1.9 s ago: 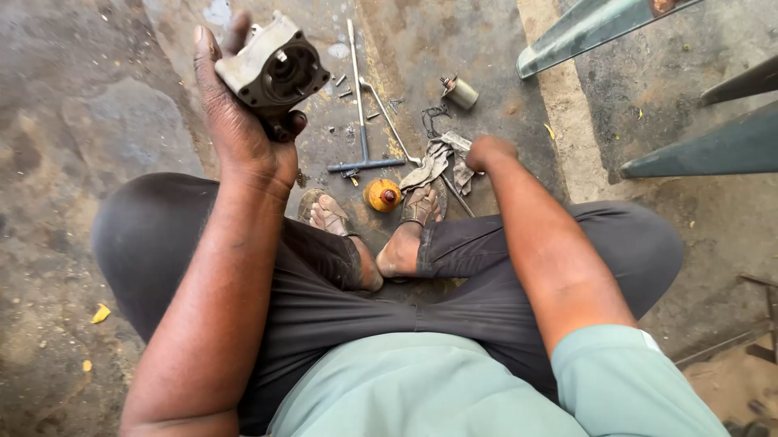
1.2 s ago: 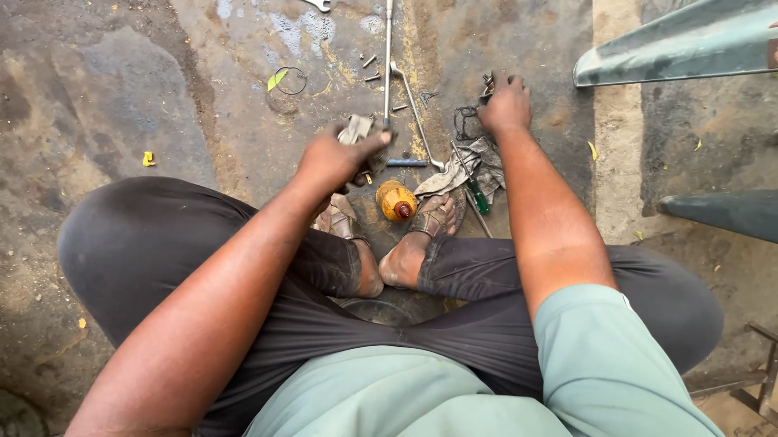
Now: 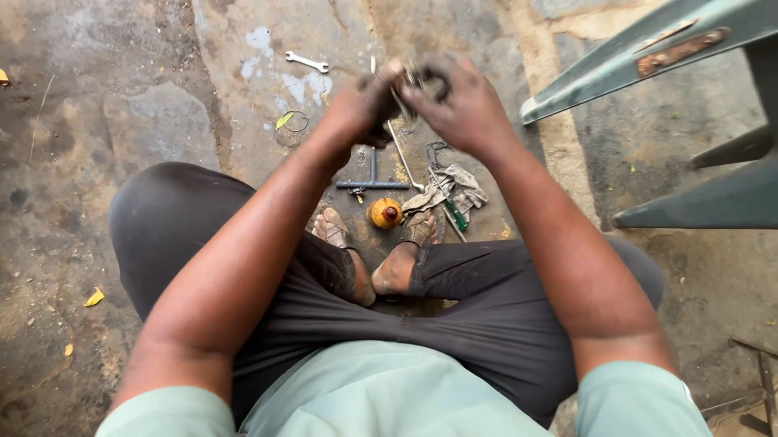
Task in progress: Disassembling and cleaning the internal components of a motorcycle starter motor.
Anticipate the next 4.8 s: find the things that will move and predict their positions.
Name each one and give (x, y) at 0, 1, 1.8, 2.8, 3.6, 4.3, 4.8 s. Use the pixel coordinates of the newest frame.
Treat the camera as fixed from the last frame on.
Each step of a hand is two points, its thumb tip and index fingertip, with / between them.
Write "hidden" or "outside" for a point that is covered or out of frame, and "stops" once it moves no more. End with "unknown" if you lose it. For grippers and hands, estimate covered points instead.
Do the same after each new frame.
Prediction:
cylindrical metal motor casing: (396, 87) (415, 139) (403, 147) (425, 134) (416, 134) (412, 140) (402, 139)
motor armature with shaft: (411, 83) (432, 135) (420, 141) (446, 130) (444, 138) (438, 143) (427, 139)
left hand: (396, 68)/(394, 92) (421, 114)/(409, 149) (416, 118)/(393, 149) (437, 117)/(417, 125) (432, 117)/(400, 116) (433, 120)/(405, 128) (421, 117)/(387, 117)
right hand: (407, 88)/(420, 72) (424, 134)/(433, 131) (410, 144)/(417, 128) (445, 128)/(452, 135) (445, 136)/(452, 132) (445, 139)/(446, 137) (468, 117)/(462, 118)

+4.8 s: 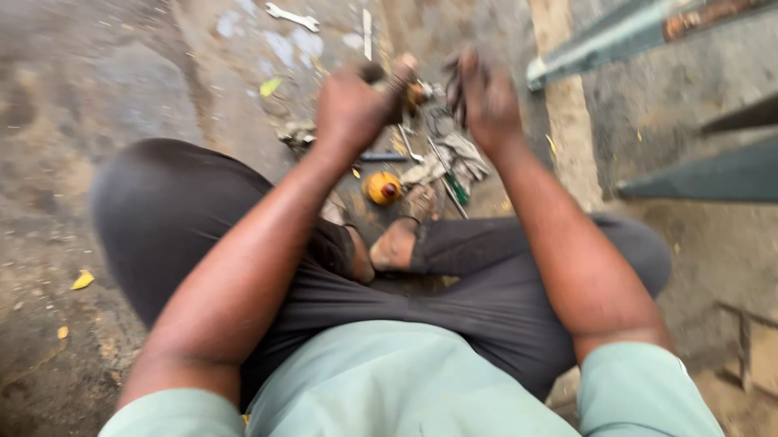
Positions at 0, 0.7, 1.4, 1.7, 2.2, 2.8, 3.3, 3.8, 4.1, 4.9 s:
cylindrical metal motor casing: (391, 95) (385, 88) (394, 92) (390, 107) (413, 111) (399, 117) (372, 93) (380, 111) (383, 115) (333, 67)
motor armature with shaft: (419, 93) (406, 82) hidden hidden hidden hidden hidden hidden hidden hidden
dirty grey rag: (450, 160) (437, 165) (424, 103) (410, 113) (435, 121) (414, 158) (417, 124) (397, 155) (402, 160) (452, 143)
left hand: (414, 68)/(374, 70) (398, 50)/(374, 86) (415, 58)/(394, 97) (410, 68)/(389, 85) (406, 68)/(402, 91) (406, 64)/(386, 69) (369, 52)/(351, 52) (374, 64)/(372, 85) (383, 69)/(383, 92) (293, 14)/(314, 22)
right hand: (464, 66)/(457, 69) (458, 167)/(463, 159) (433, 118)/(438, 69) (419, 97)/(433, 91) (446, 76)/(446, 99) (421, 132)/(400, 126) (409, 128)/(417, 104) (395, 152)/(406, 122) (396, 155)/(412, 134) (472, 110)/(483, 97)

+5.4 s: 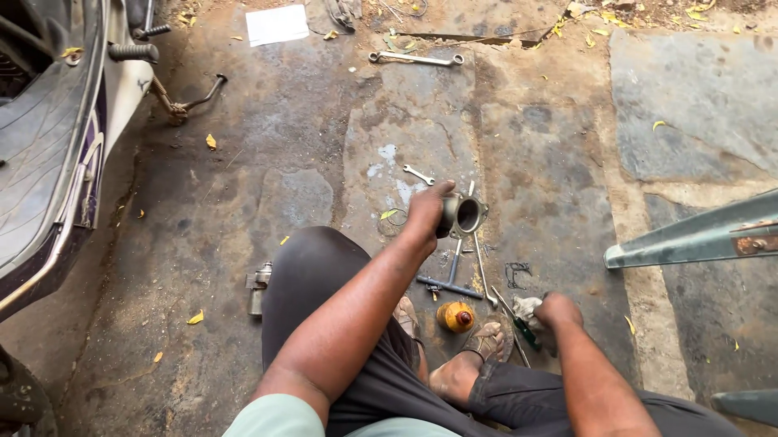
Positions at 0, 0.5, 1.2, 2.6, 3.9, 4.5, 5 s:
cylindrical metal motor casing: (459, 214) (462, 214) (478, 217) (464, 202) (428, 204) (421, 209) (408, 200)
dirty grey rag: (529, 316) (527, 302) (519, 267) (640, 236) (617, 234) (458, 245) (440, 241)
left hand: (449, 182)/(454, 195) (452, 190)/(454, 199) (471, 198)/(479, 206) (450, 181)/(457, 185) (423, 179)/(431, 181) (416, 195)/(421, 201) (415, 181)/(419, 183)
right hand: (541, 310)/(545, 303) (511, 291)/(524, 294) (509, 243)/(509, 248) (694, 214)/(676, 212) (646, 234)/(637, 197) (428, 272)/(408, 262) (409, 306)/(409, 287)

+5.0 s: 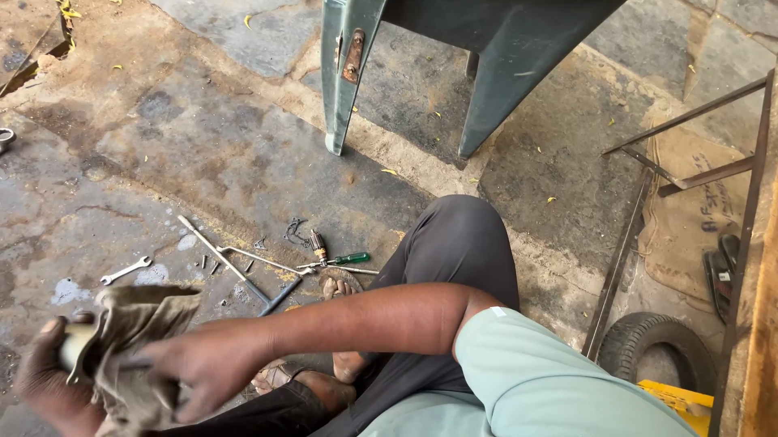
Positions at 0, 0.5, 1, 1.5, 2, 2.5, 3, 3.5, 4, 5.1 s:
cylindrical metal motor casing: (80, 347) (138, 349) (167, 330) (110, 319) (103, 304) (101, 304) (77, 300) (90, 293) (148, 294) (155, 290)
dirty grey rag: (136, 350) (177, 361) (192, 330) (176, 347) (155, 305) (138, 317) (117, 301) (120, 293) (177, 310) (165, 310)
left hand: (55, 332)/(66, 324) (106, 328)/(104, 318) (136, 307)/(129, 302) (70, 315)/(92, 295) (57, 291)/(64, 288) (54, 297)/(67, 294) (38, 300)/(72, 277) (44, 299)/(71, 275) (126, 278)/(137, 275) (108, 289)/(142, 275)
right hand: (185, 423)/(172, 407) (209, 387)/(183, 390) (213, 362)/(215, 360) (227, 357)/(213, 355) (188, 361)/(169, 364) (182, 356)/(174, 359) (159, 355)/(151, 352) (166, 350)/(153, 349) (199, 348)/(174, 341) (199, 354)/(179, 344)

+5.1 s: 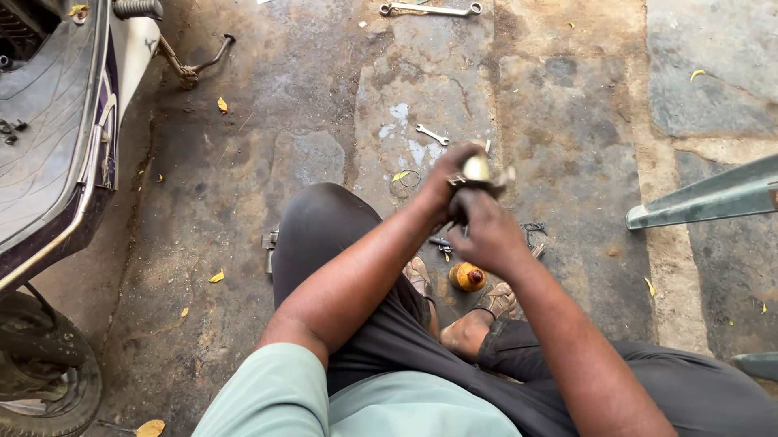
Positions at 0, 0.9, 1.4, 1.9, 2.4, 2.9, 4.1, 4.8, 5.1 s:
cylindrical metal motor casing: (475, 169) (485, 154) (477, 168) (482, 166) (474, 165) (478, 181) (481, 166) (471, 162) (490, 143)
dirty grey rag: (481, 189) (485, 190) (449, 211) (459, 213) (466, 214) (454, 229) (489, 211) (474, 204) (535, 175)
left hand: (469, 139)/(480, 152) (491, 140)/(497, 123) (482, 138)/(483, 140) (502, 144)/(482, 143) (492, 138)/(482, 135) (490, 164)/(489, 160) (480, 140)/(486, 153) (473, 134)/(475, 148) (501, 140)/(506, 135)
right hand: (455, 231)/(458, 213) (472, 208)/(477, 195) (452, 239)/(458, 202) (465, 226)/(466, 222) (454, 218)/(461, 196) (462, 255)/(455, 234) (474, 233)/(469, 214) (472, 227)/(479, 192) (483, 188)/(490, 180)

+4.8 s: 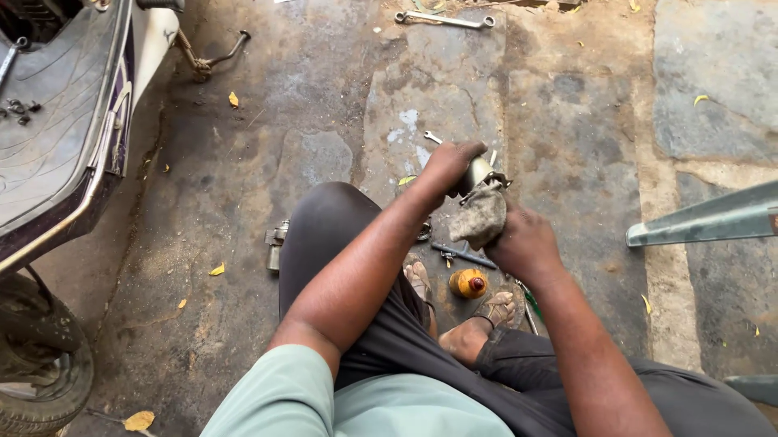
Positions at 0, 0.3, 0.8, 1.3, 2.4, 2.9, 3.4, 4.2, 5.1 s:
cylindrical metal motor casing: (479, 174) (503, 155) (499, 181) (486, 180) (494, 157) (500, 143) (522, 149) (546, 168) (565, 192)
dirty grey rag: (480, 215) (545, 189) (515, 211) (497, 209) (490, 198) (507, 187) (583, 185) (561, 146) (561, 146)
left hand: (483, 147)/(484, 160) (514, 153)/(517, 150) (520, 176)/(511, 183) (503, 166)/(493, 180) (506, 151)/(513, 154) (490, 125)/(483, 130) (485, 116)/(503, 134) (507, 161)/(507, 173) (443, 118)/(449, 119)
right hand: (477, 237)/(486, 203) (493, 199)/(499, 192) (492, 245)/(497, 251) (486, 248)/(485, 248) (484, 231)/(473, 211) (484, 221)/(485, 209) (585, 209)/(571, 196) (538, 180)/(546, 154) (446, 234)/(443, 207)

